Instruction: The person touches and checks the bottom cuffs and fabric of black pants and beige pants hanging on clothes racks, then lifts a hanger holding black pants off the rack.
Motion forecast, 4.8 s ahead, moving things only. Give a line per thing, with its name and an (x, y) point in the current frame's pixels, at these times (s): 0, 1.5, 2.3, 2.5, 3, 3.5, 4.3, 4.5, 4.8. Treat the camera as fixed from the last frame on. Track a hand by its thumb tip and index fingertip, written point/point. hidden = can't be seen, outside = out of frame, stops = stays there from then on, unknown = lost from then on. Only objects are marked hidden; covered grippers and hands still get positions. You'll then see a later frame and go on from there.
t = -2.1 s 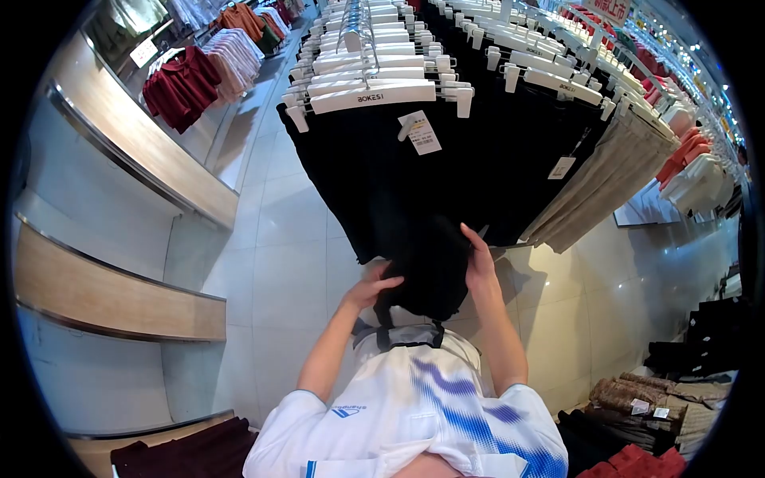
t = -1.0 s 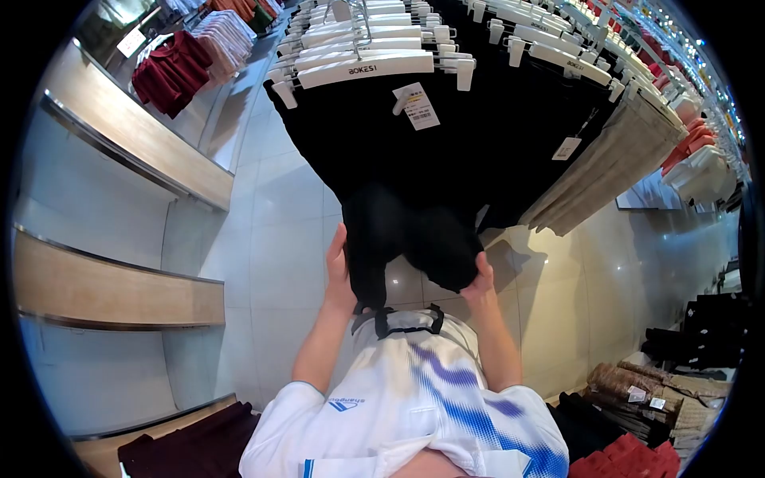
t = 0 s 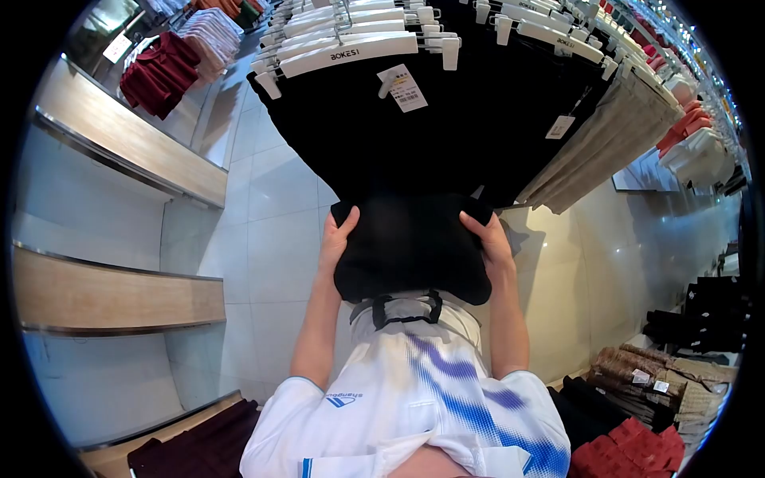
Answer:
left hand: (356, 205)/(361, 205) (418, 244)/(419, 228) (404, 222)/(389, 238) (372, 198)/(372, 217) (360, 195)/(368, 206) (388, 241)/(378, 227) (362, 236)/(368, 223) (364, 233)/(380, 229) (341, 240)/(361, 237)
right hand: (461, 215)/(461, 203) (453, 223)/(438, 216) (451, 223)/(445, 221) (472, 215)/(455, 213) (450, 229)/(443, 228) (467, 218)/(449, 221) (479, 216)/(462, 211) (475, 218)/(461, 214) (476, 226)/(459, 223)

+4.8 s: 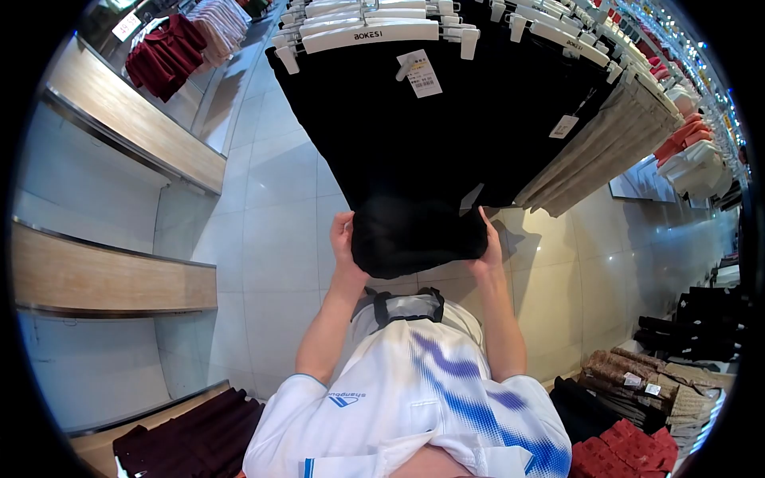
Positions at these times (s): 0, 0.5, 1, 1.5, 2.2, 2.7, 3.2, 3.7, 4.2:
black pants with large white tag: (397, 141) (394, 141) (394, 143) (402, 146) (402, 134) (404, 138) (396, 135) (365, 128) (362, 130)
left hand: (350, 215)/(372, 213) (419, 259)/(423, 248) (385, 252)/(384, 243) (398, 268)/(387, 261) (351, 164)/(342, 163) (349, 190)/(348, 182) (330, 200)/(330, 201) (308, 164)/(325, 161) (294, 144)/(310, 141)
right hand: (484, 210)/(468, 207) (442, 253)/(443, 217) (451, 258)/(446, 244) (507, 253)/(498, 236) (482, 242)/(476, 230) (469, 234)/(464, 221) (462, 218)/(458, 211) (370, 232)/(369, 221) (365, 243)/(365, 236)

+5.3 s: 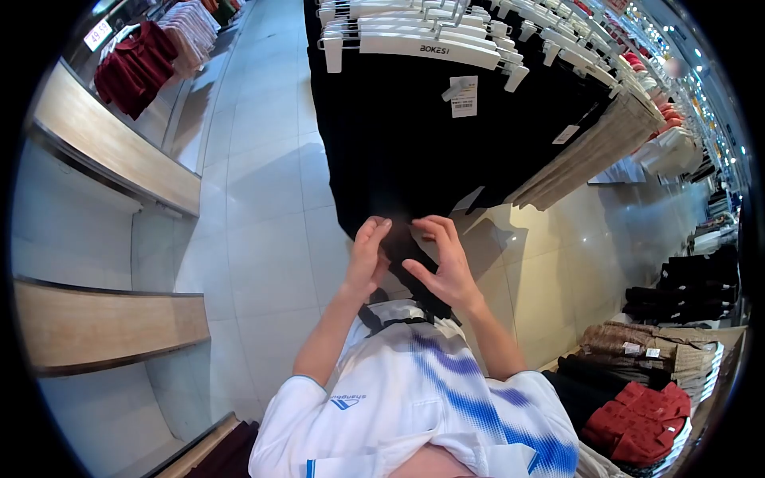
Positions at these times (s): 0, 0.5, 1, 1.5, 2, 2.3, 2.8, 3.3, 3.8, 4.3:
left hand: (387, 220)/(391, 222) (402, 216)/(406, 222) (413, 230)/(407, 220) (363, 192)/(366, 191) (385, 219)/(378, 216) (357, 224)/(350, 223) (363, 229)/(353, 222) (334, 218)/(329, 219) (364, 205)/(359, 196) (414, 243)/(412, 224)
right hand: (411, 258)/(419, 220) (421, 256)/(430, 238) (429, 237)/(427, 227) (434, 216)/(430, 220) (466, 205)/(454, 201) (469, 224)/(457, 209) (477, 210)/(475, 196) (477, 214)/(470, 201) (470, 206)/(462, 196) (441, 204)/(421, 202)

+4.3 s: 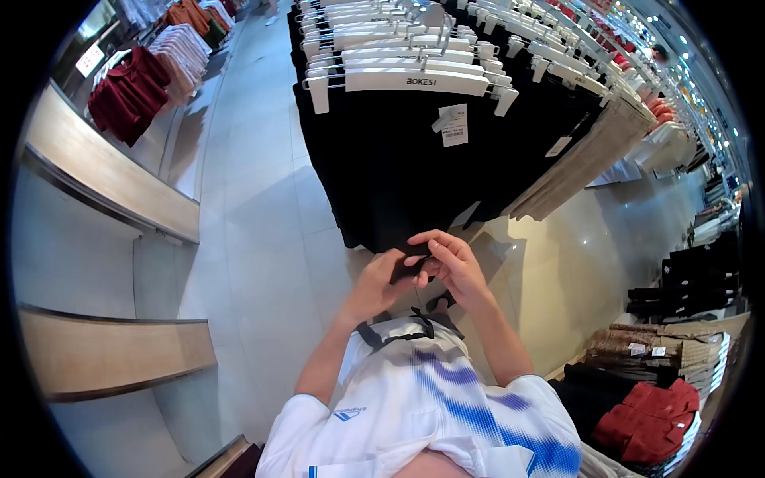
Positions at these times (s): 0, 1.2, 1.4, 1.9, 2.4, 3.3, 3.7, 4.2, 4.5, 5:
black pants with large white tag: (398, 170) (398, 182) (396, 181) (393, 173) (387, 176) (416, 167) (429, 162) (414, 178) (396, 168) (396, 168)
left hand: (411, 278)/(407, 260) (338, 255)/(326, 271) (330, 255)/(316, 272) (322, 253)/(316, 269) (386, 285)/(385, 268) (388, 263)/(375, 273) (414, 263)/(405, 266) (422, 267)/(416, 265) (472, 260)/(464, 261) (493, 258)/(484, 262)
right hand: (434, 241)/(415, 240) (437, 276)/(458, 271) (437, 268)/(456, 265) (435, 256)/(458, 258) (389, 285)/(400, 279) (428, 261)/(435, 257) (477, 275)/(477, 271) (537, 214)/(538, 205) (552, 166)/(561, 158) (550, 162)/(560, 158)

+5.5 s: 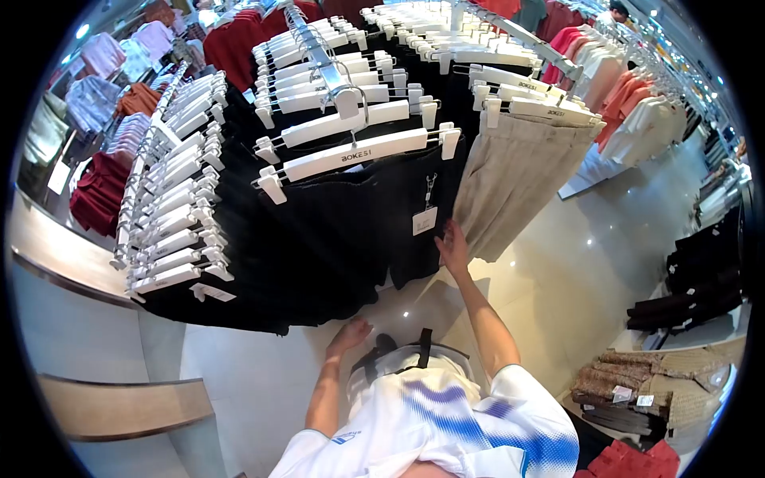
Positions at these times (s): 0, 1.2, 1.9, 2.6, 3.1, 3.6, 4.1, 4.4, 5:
black pants with tag on metal clasp: (373, 225) (380, 213) (369, 233) (377, 236) (408, 221) (425, 222) (446, 219) stops
left hand: (371, 328)/(364, 327) (393, 315)/(387, 317) (413, 324)/(406, 327) (443, 327)/(434, 331) (460, 295)/(447, 293) (428, 255)/(438, 249) (493, 319)/(479, 290) (473, 295)/(459, 283) (479, 299)/(475, 284)
right hand: (437, 239)/(447, 222) (437, 218)/(453, 194) (432, 238)/(434, 223) (442, 283)/(443, 277) (457, 247)/(444, 250) (477, 294)/(468, 284) (485, 253)/(481, 251) (490, 258)/(497, 265) (486, 263)/(488, 277)

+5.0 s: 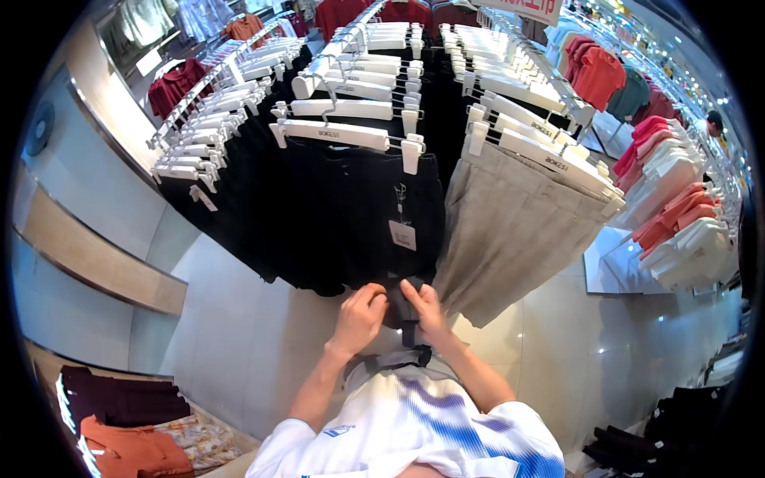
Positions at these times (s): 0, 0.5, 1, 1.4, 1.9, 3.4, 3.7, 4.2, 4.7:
black pants with tag on metal clasp: (368, 217) (368, 219) (356, 222) (358, 213) (357, 215) (345, 219) (345, 218) (329, 224) (327, 220)
left hand: (387, 314)/(385, 296) (386, 314)/(387, 304) (323, 258)/(325, 258) (364, 270)/(369, 269) (379, 290)/(371, 283) (328, 265)/(331, 267) (307, 244)/(312, 250) (274, 254)/(279, 260) (277, 257)/(281, 260)
right hand: (404, 281)/(402, 296) (421, 270)/(401, 280) (431, 283)/(423, 297) (385, 289)/(387, 278) (386, 274)/(389, 278) (414, 291)/(407, 278) (397, 291)/(390, 286) (366, 272)/(350, 269) (348, 266)/(333, 262)

